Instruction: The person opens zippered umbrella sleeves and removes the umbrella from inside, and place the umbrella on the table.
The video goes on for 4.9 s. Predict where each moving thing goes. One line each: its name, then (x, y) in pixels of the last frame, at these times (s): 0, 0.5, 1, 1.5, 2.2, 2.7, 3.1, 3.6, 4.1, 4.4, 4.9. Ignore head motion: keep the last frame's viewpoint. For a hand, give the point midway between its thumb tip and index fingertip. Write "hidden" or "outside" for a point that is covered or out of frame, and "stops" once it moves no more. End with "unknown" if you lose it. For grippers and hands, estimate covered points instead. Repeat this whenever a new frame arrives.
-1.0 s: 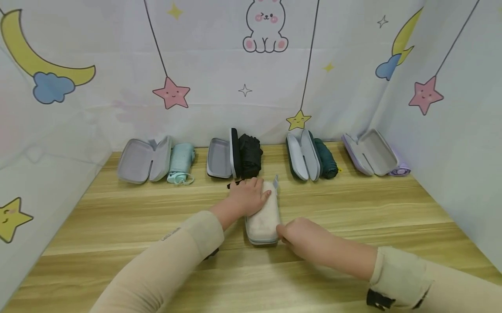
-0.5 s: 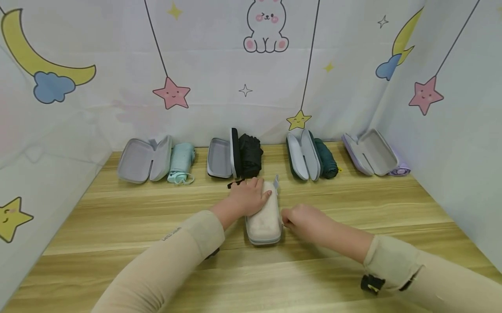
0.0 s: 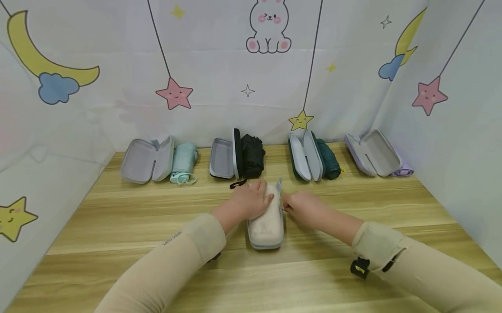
cream zippered umbrella case with gray lining: (265, 217) (266, 220) (266, 220) (267, 218) (267, 218) (273, 218) (279, 217) (279, 217) (280, 218) (269, 216) (250, 215)
cream folded umbrella: hidden hidden hidden hidden hidden (266, 220) (270, 222) (272, 222) (273, 209) (280, 194) (301, 204)
left hand: (265, 187) (265, 190) (265, 190) (261, 190) (245, 208) (245, 216) (248, 220) (248, 220) (248, 211) (238, 204) (220, 201)
right hand: (281, 208) (280, 202) (269, 214) (248, 247) (253, 234) (270, 222) (263, 216) (258, 208) (260, 194) (268, 179) (287, 188)

